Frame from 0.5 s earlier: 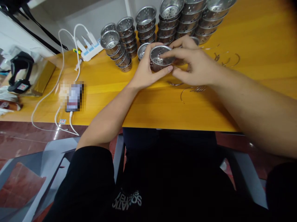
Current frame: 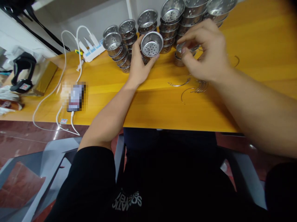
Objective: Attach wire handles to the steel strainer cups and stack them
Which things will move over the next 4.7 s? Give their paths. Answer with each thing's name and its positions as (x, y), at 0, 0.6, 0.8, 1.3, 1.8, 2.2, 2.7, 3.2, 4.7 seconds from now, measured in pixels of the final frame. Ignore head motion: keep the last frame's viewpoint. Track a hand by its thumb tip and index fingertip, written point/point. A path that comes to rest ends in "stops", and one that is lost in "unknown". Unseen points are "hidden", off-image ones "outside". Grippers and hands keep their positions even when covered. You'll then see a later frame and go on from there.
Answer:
perforated steel strainer cup: (152, 46) (149, 49) (148, 49) (149, 49) (142, 50) stops
short stack of steel strainer cups: (146, 59) (148, 62) (148, 62) (148, 62) (140, 64) stops
perforated steel strainer cup: (179, 61) (179, 61) (179, 61) (179, 61) (179, 62) (178, 62) (179, 65) (174, 68) (163, 62)
perforated steel strainer cup: (183, 51) (183, 51) (183, 51) (183, 51) (185, 51) (186, 51) (187, 54) (181, 57) (190, 52)
left hand: (149, 58)/(143, 35) (152, 56)/(139, 39) (152, 55)/(140, 39) (151, 59)/(140, 34) (169, 80)/(173, 63) (163, 79)/(161, 63) (165, 80)/(166, 69) (167, 76)/(173, 55) (167, 69)/(166, 49)
right hand: (176, 54)/(173, 47) (171, 58)/(171, 56) (174, 56)/(170, 56) (188, 47)/(181, 44) unknown

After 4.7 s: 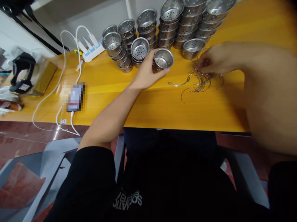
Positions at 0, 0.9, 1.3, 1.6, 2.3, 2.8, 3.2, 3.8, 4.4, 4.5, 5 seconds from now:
curved wire handle: (197, 63) (200, 45) (186, 49) (186, 47) (179, 45) (175, 52) (173, 55) (174, 54) (169, 65) stops
left hand: (167, 69)/(165, 48) (170, 66)/(165, 46) (168, 63)/(162, 37) (168, 67)/(164, 45) (170, 65)/(167, 42) (177, 71)/(172, 48) (176, 72)/(169, 50) (176, 73)/(170, 50) (175, 72)/(171, 52) (176, 71)/(171, 52) (172, 72)/(168, 51)
right hand: (194, 70)/(199, 61) (199, 43)/(192, 42) (184, 50)/(181, 47) (181, 47)/(184, 45) (169, 50)/(180, 50) (166, 59)/(177, 57) (167, 61)/(177, 59) (166, 61)/(175, 58) (167, 70)/(176, 62) (164, 70)/(176, 62) (164, 72)/(176, 62)

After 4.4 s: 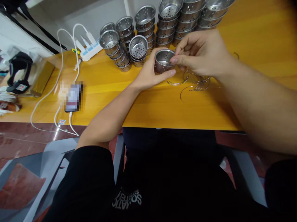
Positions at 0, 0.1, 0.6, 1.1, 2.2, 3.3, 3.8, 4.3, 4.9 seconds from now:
perforated steel strainer cup: (138, 47) (138, 47) (138, 47) (138, 47) (138, 47) (146, 45) (150, 47) (150, 49) (148, 51)
short stack of steel strainer cups: (138, 62) (138, 62) (138, 62) (138, 62) (138, 62) (149, 57) (148, 60) (150, 62) (151, 66)
perforated steel strainer cup: (164, 61) (164, 61) (163, 61) (163, 59) (175, 39) (170, 44) (171, 43) stops
left hand: (174, 71)/(169, 50) (174, 70)/(169, 50) (170, 70)/(167, 50) (169, 66)/(165, 45) (153, 56)/(144, 29) (150, 54)/(144, 52) (156, 61)/(148, 55) (157, 62)/(146, 59) (154, 56)/(146, 43)
right hand: (165, 69)/(175, 60) (162, 69)/(174, 60) (162, 70)/(174, 61) (167, 55)/(171, 53) (175, 52)/(177, 49) (170, 57)/(174, 54) (169, 58)/(174, 51) stops

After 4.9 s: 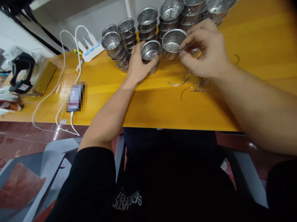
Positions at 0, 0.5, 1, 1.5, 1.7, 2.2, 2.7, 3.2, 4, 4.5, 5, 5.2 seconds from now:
perforated steel strainer cup: (151, 52) (150, 53) (152, 52) (151, 52) (150, 52) (150, 52) (151, 54) (158, 63) (149, 55) (144, 53) stops
short stack of steel strainer cups: (153, 67) (152, 69) (152, 65) (153, 68) (152, 69) (151, 68) (153, 68) (158, 70) (148, 61) (144, 60) (140, 62) (140, 62)
perforated steel strainer cup: (174, 44) (173, 45) (174, 43) (174, 44) (174, 43) (174, 42) (168, 41) (163, 49) (150, 43) (144, 41) stops
left hand: (156, 57)/(148, 44) (159, 58)/(151, 38) (154, 66)/(151, 39) (156, 59)/(149, 39) (158, 58)/(149, 38) (158, 58)/(146, 44) (162, 63)/(156, 38) (164, 64)/(161, 43) (152, 56)/(138, 33) (146, 53)/(128, 29) (175, 75)/(180, 66) (170, 75)/(172, 67)
right hand: (173, 59)/(175, 51) (169, 62)/(176, 52) (171, 60)/(175, 51) (171, 60)/(175, 52) (172, 60)/(175, 52) (172, 59)/(175, 50) (171, 55)/(168, 48) (167, 61)/(163, 52) (168, 59)/(168, 34) (168, 60)/(164, 40) (203, 41)/(197, 35) (191, 57)/(189, 53)

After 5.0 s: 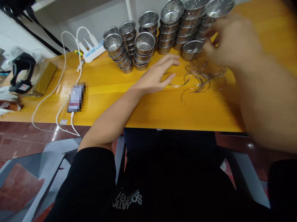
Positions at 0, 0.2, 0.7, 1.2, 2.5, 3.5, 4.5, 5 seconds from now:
perforated steel strainer cup: (193, 50) (191, 50) (168, 64) (167, 65) (167, 66) (166, 63) (165, 60) (165, 63)
curved wire handle: hidden hidden hidden hidden (187, 67) (186, 57) (185, 42) (179, 46)
left hand: (175, 76)/(180, 68) (170, 76)/(172, 69) (170, 71)/(168, 49) (170, 73)/(168, 49) (166, 73)/(165, 53) (166, 70)/(162, 47) (166, 64)/(163, 44) (171, 69)/(167, 49)
right hand: (202, 43)/(196, 38) (191, 59)/(188, 55) (177, 66)/(174, 66) (197, 60)/(190, 61) (191, 75)/(189, 70) (196, 57)/(191, 55) (179, 49)/(186, 48) (175, 52)/(180, 52)

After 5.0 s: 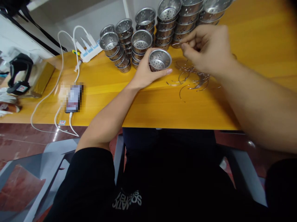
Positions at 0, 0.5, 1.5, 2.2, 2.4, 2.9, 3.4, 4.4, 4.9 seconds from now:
left hand: (169, 67)/(165, 47) (170, 70)/(168, 48) (167, 74)/(163, 55) (165, 77)/(164, 54) (165, 78)/(165, 53) (170, 70)/(166, 53) (169, 74)/(165, 57) (168, 71)/(161, 50) (163, 69)/(163, 42)

